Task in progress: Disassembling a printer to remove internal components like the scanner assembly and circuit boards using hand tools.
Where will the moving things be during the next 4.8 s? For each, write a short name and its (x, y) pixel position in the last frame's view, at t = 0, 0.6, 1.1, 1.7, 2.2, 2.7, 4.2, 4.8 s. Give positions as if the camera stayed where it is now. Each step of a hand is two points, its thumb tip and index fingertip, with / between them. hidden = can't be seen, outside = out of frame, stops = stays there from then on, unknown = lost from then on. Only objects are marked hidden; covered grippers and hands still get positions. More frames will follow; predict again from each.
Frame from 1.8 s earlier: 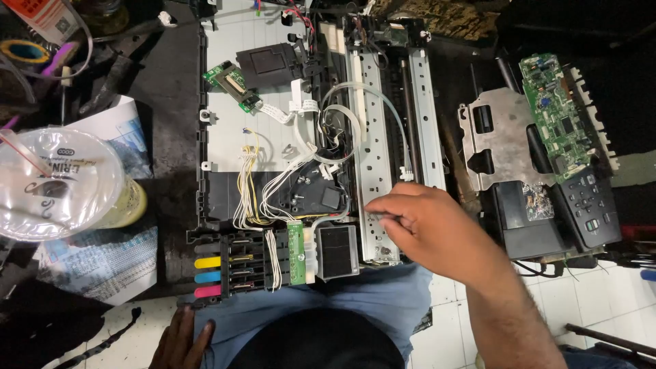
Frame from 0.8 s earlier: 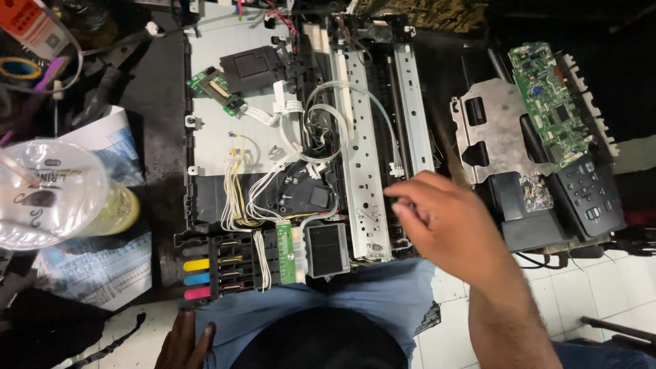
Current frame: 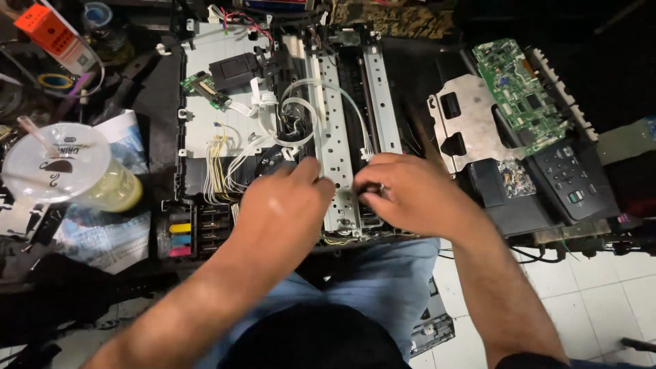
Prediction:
left hand: (308, 197)/(312, 206) (321, 190)/(326, 186) (320, 189)/(325, 182) (317, 200)/(320, 185) (316, 197)/(321, 187) (315, 193)/(321, 182) (314, 195)/(319, 190) (315, 193)/(321, 191)
right hand: (370, 196)/(354, 191) (357, 188)/(335, 168) (360, 182)/(321, 161) (358, 176)/(325, 154) (363, 194)/(354, 197) (358, 193)/(348, 193) (355, 191)/(343, 192) (344, 198)/(355, 183)

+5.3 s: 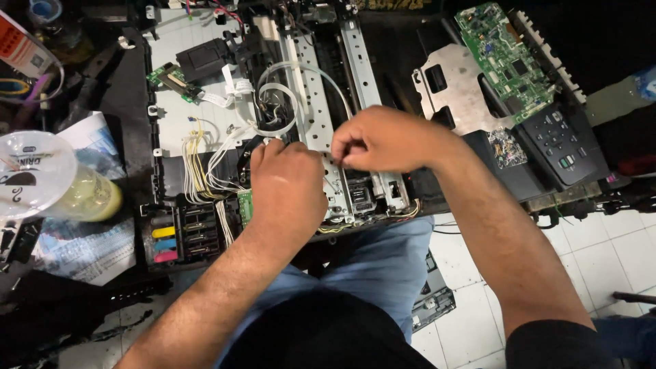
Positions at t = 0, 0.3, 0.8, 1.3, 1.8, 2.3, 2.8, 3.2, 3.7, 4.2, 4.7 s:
left hand: (307, 185)/(310, 180) (307, 183)/(311, 178) (310, 182)/(310, 172) (310, 182)/(311, 169) (313, 186)/(313, 181) (315, 185)/(317, 181) (320, 185)/(316, 179) (322, 185)/(317, 180) stops
right hand: (348, 167)/(343, 172) (360, 173)/(350, 175) (352, 187)/(345, 185) (343, 181)/(336, 184) (350, 174)/(336, 185) (346, 174)/(345, 183) (340, 185)/(353, 167) (353, 168)/(353, 172) (354, 169)/(349, 186) (357, 166)/(341, 182) (360, 165)/(344, 176)

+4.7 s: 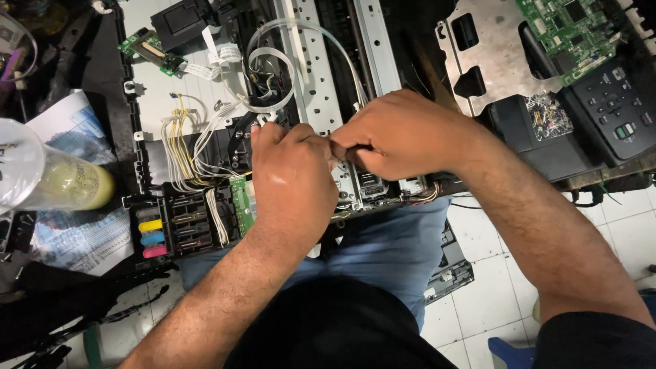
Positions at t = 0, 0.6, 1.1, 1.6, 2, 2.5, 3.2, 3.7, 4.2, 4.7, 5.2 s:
left hand: (328, 168)/(322, 162) (327, 170)/(322, 164) (326, 169)/(322, 164) (327, 174)/(323, 165) (337, 172)/(323, 165) (328, 173)/(324, 162) (329, 171)/(321, 159) (330, 171)/(321, 159) (327, 167)/(320, 157) (310, 162)/(325, 159) (315, 163)/(318, 166)
right hand: (367, 148)/(348, 160) (367, 153)/(372, 173) (374, 148)/(377, 172) (386, 135)/(359, 142) (473, 135)/(468, 120) (362, 156)/(347, 155) (346, 151)/(331, 154) (343, 147)/(326, 145) (344, 142)/(330, 145) (370, 154)/(347, 148) (523, 181)/(530, 140)

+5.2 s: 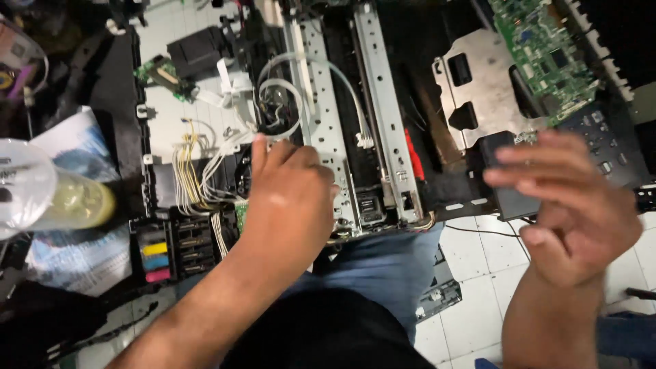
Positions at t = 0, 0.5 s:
left hand: (317, 193)/(320, 196) (223, 327)/(218, 314)
right hand: (514, 223)/(520, 188) (468, 207)/(466, 196)

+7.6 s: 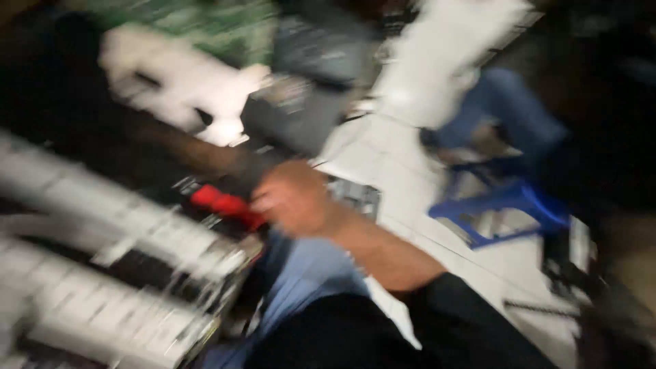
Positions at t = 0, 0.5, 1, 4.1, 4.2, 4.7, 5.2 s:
brown wooden-handled brush: (195, 152) (195, 152) (195, 152) (200, 156) (200, 154) (204, 150) (265, 108)
right hand: (262, 204)/(245, 193) (231, 215)/(227, 194) (281, 227)/(238, 203) (220, 183)/(216, 163) (224, 186)/(225, 167) (223, 175)/(211, 145) (241, 147)/(238, 109)

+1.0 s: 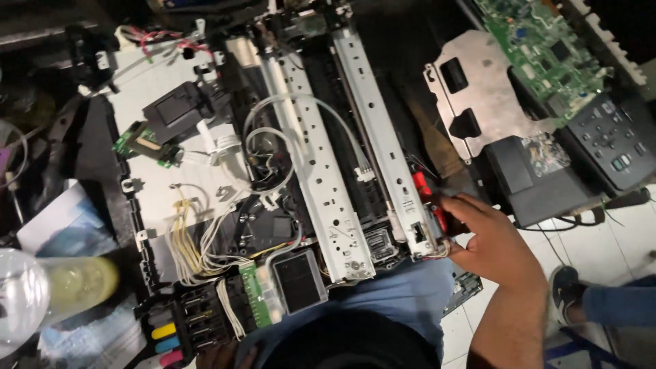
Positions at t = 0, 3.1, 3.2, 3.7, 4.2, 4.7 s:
brown wooden-handled brush: (439, 149) (443, 146) (443, 144) (445, 143) (594, 162) (334, 9)
left hand: (251, 350)/(257, 348) (252, 343)/(250, 342) (251, 349)/(257, 344) (260, 365)/(256, 344) (260, 357)/(256, 342) (258, 352)/(260, 337)
right hand: (454, 246)/(439, 201) (452, 178)/(462, 162) (450, 182)/(463, 169) (456, 173)/(466, 145) (569, 180)/(595, 150) (295, 67)/(297, 60)

